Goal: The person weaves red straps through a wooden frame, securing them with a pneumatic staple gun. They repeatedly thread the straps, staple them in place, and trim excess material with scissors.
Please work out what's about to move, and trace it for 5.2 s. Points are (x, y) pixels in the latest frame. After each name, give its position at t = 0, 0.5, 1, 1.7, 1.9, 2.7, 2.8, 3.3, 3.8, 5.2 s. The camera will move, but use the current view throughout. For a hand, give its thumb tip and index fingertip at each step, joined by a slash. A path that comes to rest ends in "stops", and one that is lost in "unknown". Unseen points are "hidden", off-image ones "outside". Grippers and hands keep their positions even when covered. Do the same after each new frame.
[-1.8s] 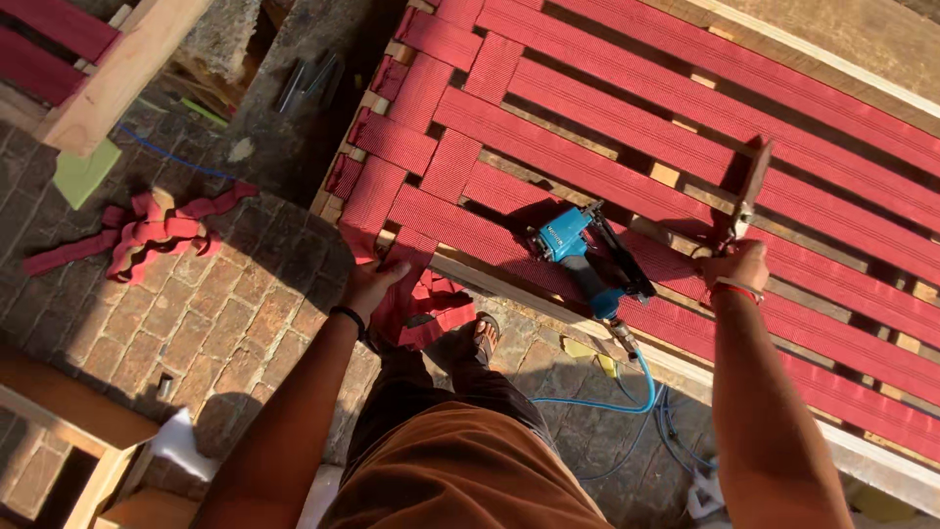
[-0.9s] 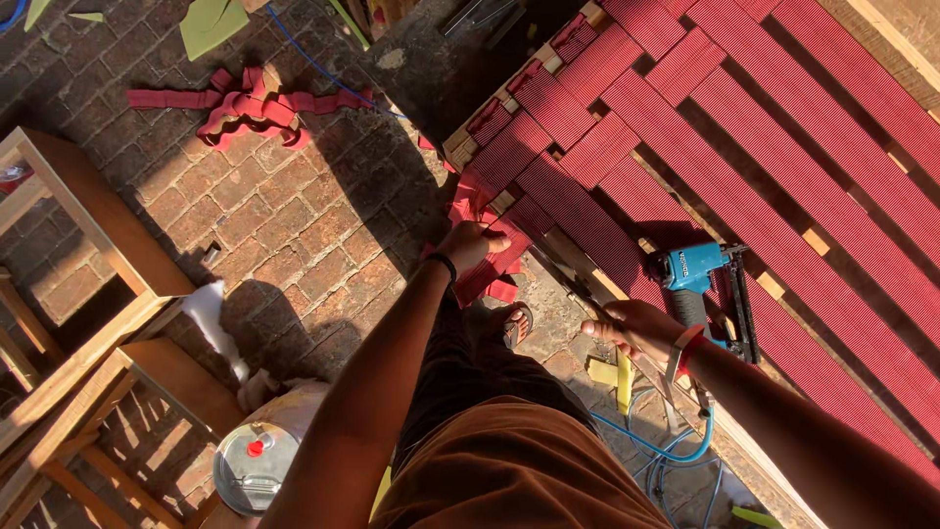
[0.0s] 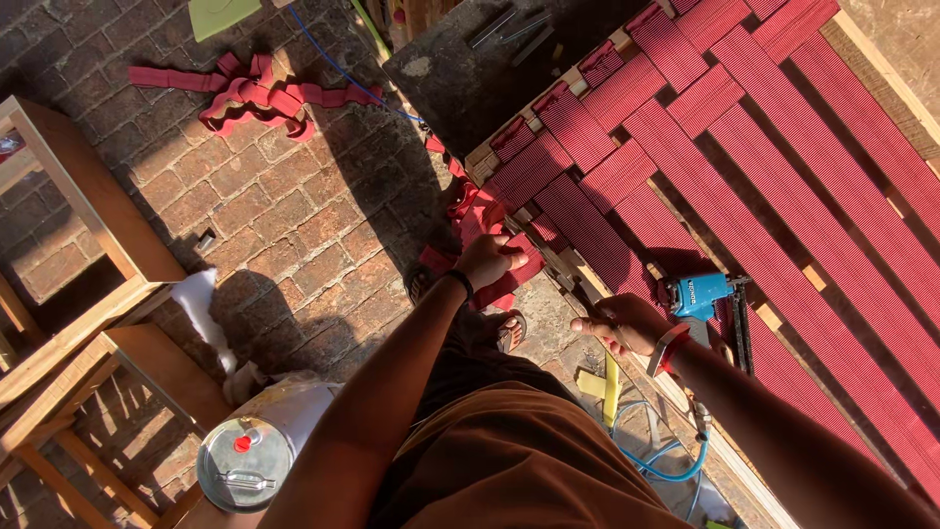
large metal scissors: (579, 297) (577, 297) (543, 255) (530, 247) (545, 241) (896, 356) (876, 356) (849, 338) stops
left hand: (525, 257)/(509, 249) (478, 210)/(465, 201) (477, 217)/(470, 228) (466, 235)/(467, 233) (453, 224)/(453, 232) (615, 283)/(597, 261) (599, 292)/(585, 263) (598, 285)/(581, 260) (584, 238)/(569, 215) (660, 164)/(667, 181)
right hand: (564, 321)/(589, 336) (574, 333)/(587, 345) (534, 290)/(557, 304) (534, 292)/(558, 305) (556, 281)/(566, 296) (815, 378)/(831, 384) (816, 398)/(832, 402) (792, 416)/(785, 429) (795, 392)/(788, 397) (564, 270)/(589, 253)

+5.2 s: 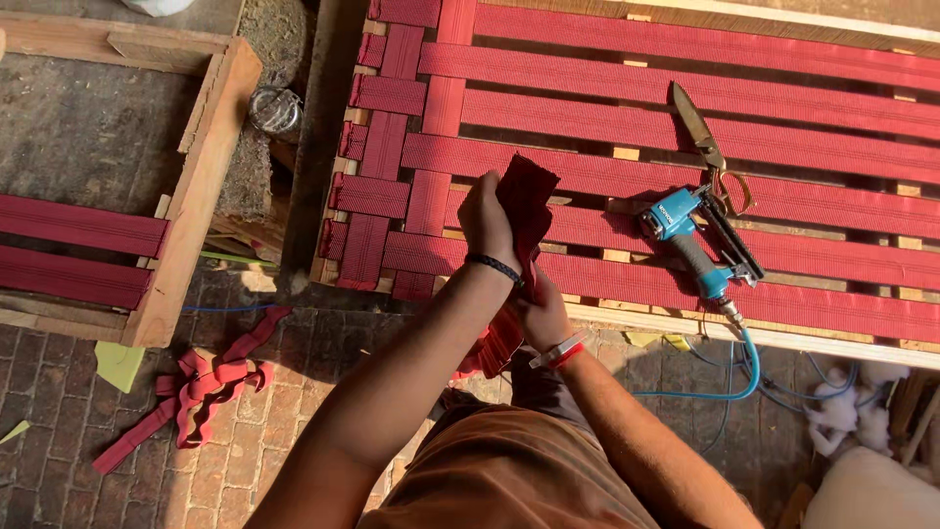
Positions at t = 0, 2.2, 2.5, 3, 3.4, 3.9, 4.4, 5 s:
red webbing strap: (521, 206) (497, 287) (509, 283) (504, 282) (495, 301) (553, 288) (503, 319) (490, 314)
red webbing strap: (532, 242) hidden (669, 179) stops
left hand: (491, 175)/(507, 178) (482, 352)/(471, 344) (486, 332)/(480, 324) (471, 326)/(463, 327) (468, 267)/(466, 267) (496, 327)/(488, 333) (489, 235)/(498, 238) (506, 250)/(502, 251)

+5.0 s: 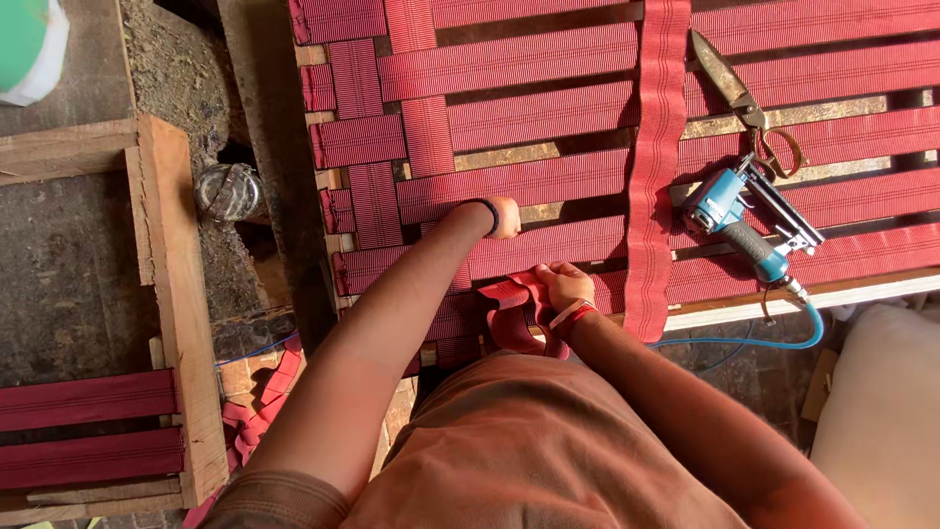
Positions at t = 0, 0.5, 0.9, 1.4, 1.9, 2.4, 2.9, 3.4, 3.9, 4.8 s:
red webbing strap: (521, 309) (501, 197) (509, 214) (506, 215) (504, 181) (505, 210) (505, 206) (484, 175) (488, 177) (491, 192)
left hand: (517, 234)/(512, 233) (491, 117)/(491, 121) (486, 107)/(492, 106) (486, 121)/(479, 122) (480, 3)/(473, 7) (471, 14)/(476, 20) (476, 23)/(460, 26) outside outside outside
right hand: (534, 258)/(532, 261) (505, 138)/(504, 146) (505, 150)/(511, 167) (521, 156)/(522, 168) (484, 24)/(484, 35) (500, 54)/(503, 68) (497, 46)/(499, 58) (491, 48)/(491, 53) outside outside

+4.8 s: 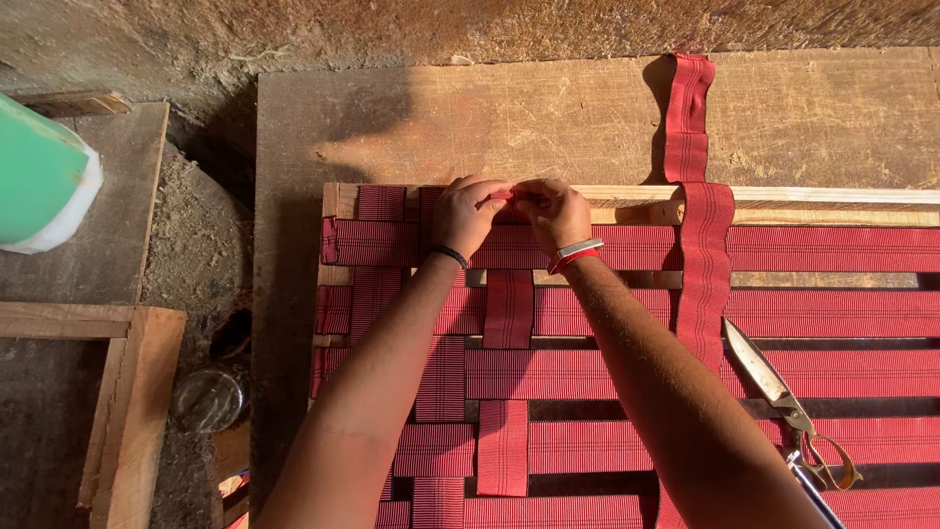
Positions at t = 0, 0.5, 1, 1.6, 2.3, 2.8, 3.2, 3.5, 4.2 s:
blue pneumatic staple gun: (812, 492) (812, 492) (812, 492) outside (662, 314) (561, 210) (546, 209) (523, 207) (640, 303)
red webbing strap: (502, 426) (503, 427) (502, 435) (508, 466) (511, 447) stops
left hand: (506, 200)/(507, 183) (477, 185)/(476, 183) (486, 191)/(488, 190) (487, 197)/(480, 188) (506, 192)/(497, 183) (512, 191)/(504, 180) (500, 195)/(493, 162) (479, 194)/(466, 160) (475, 189)/(457, 154)
right hand: (520, 205)/(521, 187) (510, 198)/(515, 193) (525, 214)/(534, 191) outside (636, 321)/(650, 334) (553, 214)/(560, 223) (545, 212)/(553, 222) (525, 209)/(534, 223) (635, 300)/(640, 294)

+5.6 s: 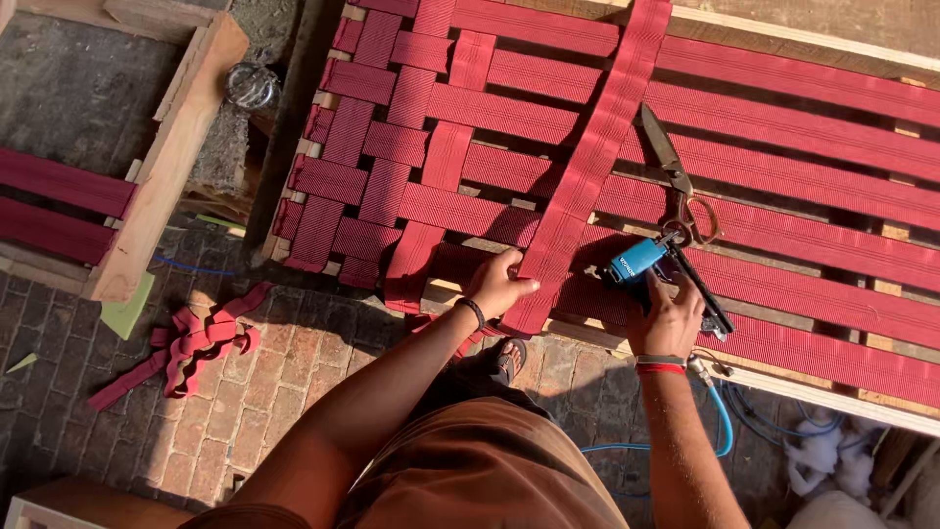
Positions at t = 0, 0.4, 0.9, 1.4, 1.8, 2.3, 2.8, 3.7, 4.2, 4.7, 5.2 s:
blue pneumatic staple gun: (661, 279) (668, 297) stops
red webbing strap: (595, 154) (556, 185) (442, 221) (467, 285) (470, 324) (466, 324) (462, 310) (483, 222) (499, 203) (497, 164) (503, 170)
left hand: (537, 281)/(529, 265) (459, 356)/(459, 343) (455, 216)/(469, 220) (486, 342)/(465, 334) (488, 267)/(496, 257) (538, 275)/(523, 278) (540, 291)/(544, 285) (530, 202)/(539, 195) (517, 190)/(518, 196) (527, 106)/(524, 108) (530, 70)/(540, 72)
right hand: (628, 296)/(647, 266) (586, 183)/(564, 179) (467, 316)/(462, 304) (513, 251)/(508, 254) (516, 328)/(509, 321) (511, 332)/(509, 323) (510, 307)/(499, 309) (532, 217)/(531, 222) (514, 232)/(523, 223) (541, 160)/(553, 155) (537, 122)/(543, 144)

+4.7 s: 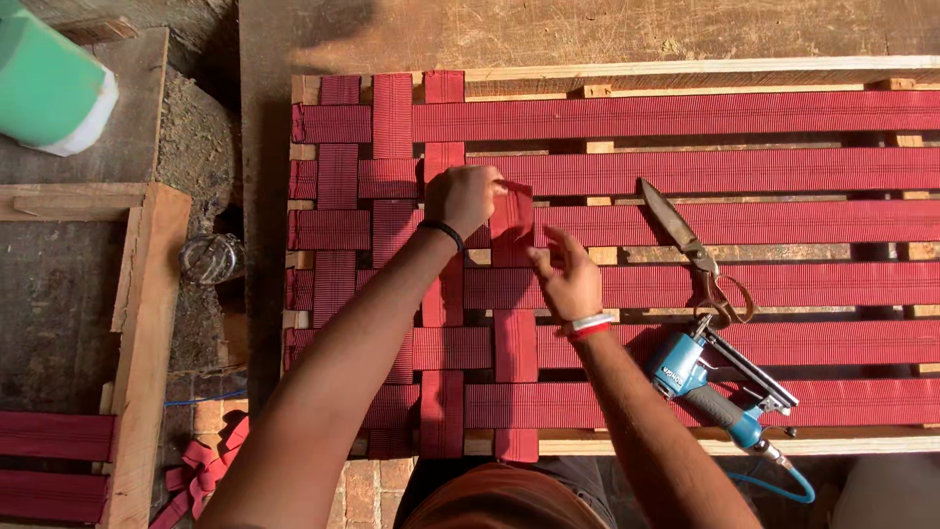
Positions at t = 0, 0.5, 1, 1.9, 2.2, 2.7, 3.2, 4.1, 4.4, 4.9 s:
blue pneumatic staple gun: (714, 385) (714, 385) (714, 385) hidden hidden hidden hidden (720, 396) (644, 345) (551, 82)
red webbing strap: (514, 323) (521, 342) (514, 349) (512, 243) (514, 250) (511, 255) (508, 258) (511, 254) (517, 255) (529, 257)
left hand: (502, 186)/(499, 185) (494, 142)/(504, 141) (500, 165)/(504, 165) (509, 54)/(497, 51) (501, 86)/(497, 72) (469, 78)/(468, 74) (492, 92)/(486, 89) (494, 90)/(492, 85) (497, 88)/(495, 85) (505, 91)/(505, 87)
right hand: (536, 248)/(545, 235) (515, 194)/(526, 212) (520, 199)/(518, 206) (523, 79)/(518, 62) (520, 85)/(518, 59) (509, 93)/(512, 90) (505, 97)/(524, 87) (685, 430)/(733, 382) (629, 375)/(648, 351) (541, 92)/(549, 102)

